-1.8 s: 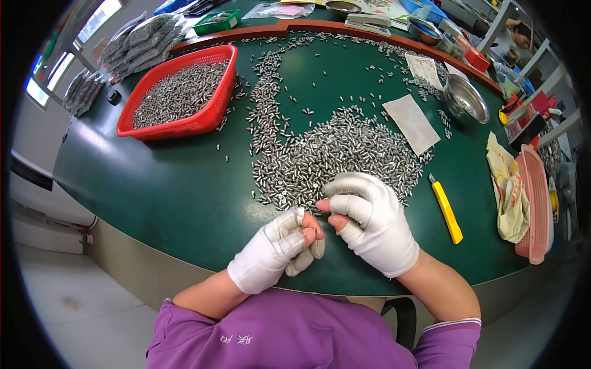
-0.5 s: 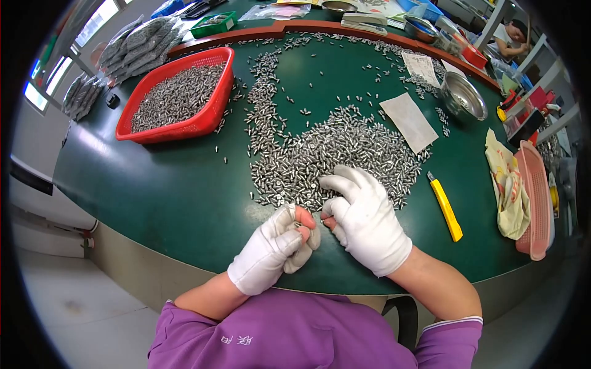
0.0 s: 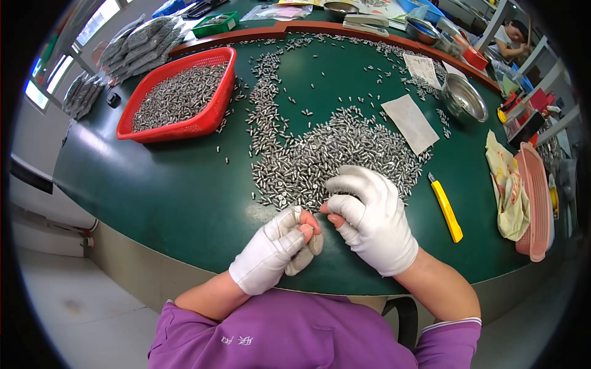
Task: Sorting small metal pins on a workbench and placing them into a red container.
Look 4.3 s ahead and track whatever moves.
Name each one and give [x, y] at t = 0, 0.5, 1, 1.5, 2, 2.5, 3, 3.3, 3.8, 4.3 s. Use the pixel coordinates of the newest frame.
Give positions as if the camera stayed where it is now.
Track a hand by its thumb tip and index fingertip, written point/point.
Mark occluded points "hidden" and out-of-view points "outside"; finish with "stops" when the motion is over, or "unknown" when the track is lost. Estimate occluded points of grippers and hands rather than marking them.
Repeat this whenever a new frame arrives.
left hand: [310, 226]/[314, 230] [306, 223]/[315, 229] [313, 231]/[316, 230] [312, 229]/[308, 236] [302, 221]/[311, 232] [299, 220]/[310, 228] [298, 221]/[307, 222] [309, 225]/[315, 228] [307, 226]/[314, 231] [304, 223]/[313, 231]
right hand: [332, 221]/[333, 207] [331, 220]/[333, 210] [321, 234]/[328, 220] [320, 240]/[324, 222] [321, 240]/[323, 225] [345, 209]/[342, 198] [338, 217]/[338, 207] [329, 233]/[334, 215] [323, 240]/[328, 221] [336, 219]/[335, 207]

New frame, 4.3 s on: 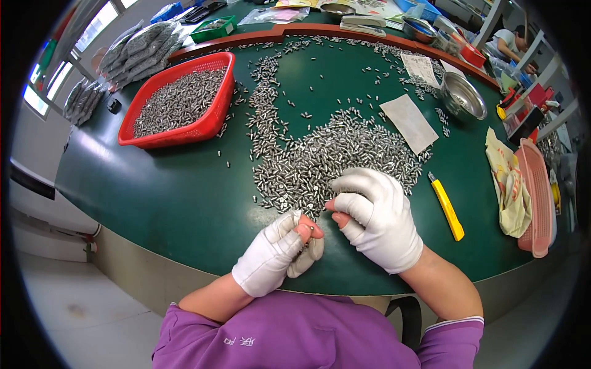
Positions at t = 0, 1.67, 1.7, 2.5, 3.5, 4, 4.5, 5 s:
handful of small metal pins: hidden [299, 227] [299, 227] hidden [295, 239] [295, 234] [294, 229] [294, 224]
left hand: [306, 225]/[315, 232] [303, 226]/[312, 224] [303, 227]/[312, 224] [313, 231]/[315, 229] [294, 225]/[303, 220] [314, 230]/[317, 228] [308, 229]/[312, 230] [300, 226]/[308, 219]
right hand: [337, 221]/[336, 208] [343, 210]/[342, 196] [341, 213]/[339, 198] [321, 240]/[328, 223] [333, 222]/[331, 211] [320, 242]/[328, 222] [325, 233]/[329, 221] [331, 223]/[329, 213]

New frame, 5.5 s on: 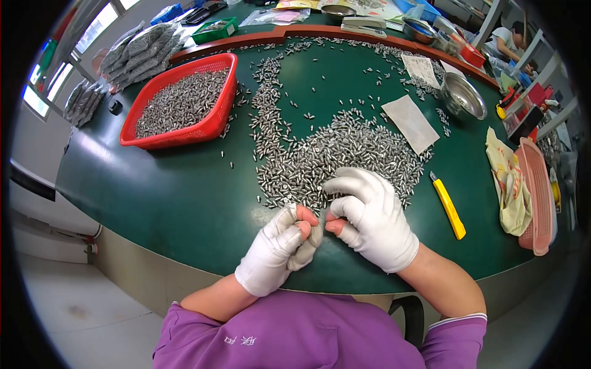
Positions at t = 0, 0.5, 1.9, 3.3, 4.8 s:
yellow utility knife: [449, 206] [449, 206] [449, 206] [424, 251] [335, 283]
left hand: [303, 225]/[312, 220] [312, 225]/[319, 228] [147, 75]/[154, 75] [284, 255]/[286, 246] [290, 258]/[284, 258]
right hand: [327, 230]/[336, 215] [330, 237]/[331, 220] [340, 213]/[335, 202] [424, 277]/[431, 253] [339, 305]/[330, 275]

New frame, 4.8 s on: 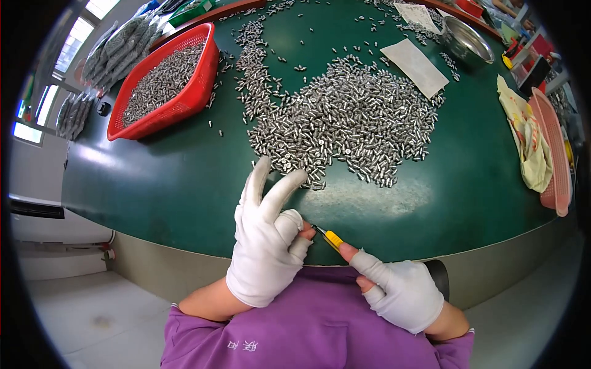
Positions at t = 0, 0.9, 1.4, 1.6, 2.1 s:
yellow utility knife: [351, 254] [471, 152] [474, 158] stops
left hand: [297, 229]/[289, 230] [287, 207]/[281, 194] [300, 214]/[292, 203] [300, 214]/[294, 203] [296, 205]/[289, 194]
right hand: [358, 279]/[345, 244] [462, 171]/[460, 143] [331, 155]/[323, 111] [339, 176]/[330, 134] [361, 177]/[364, 171]

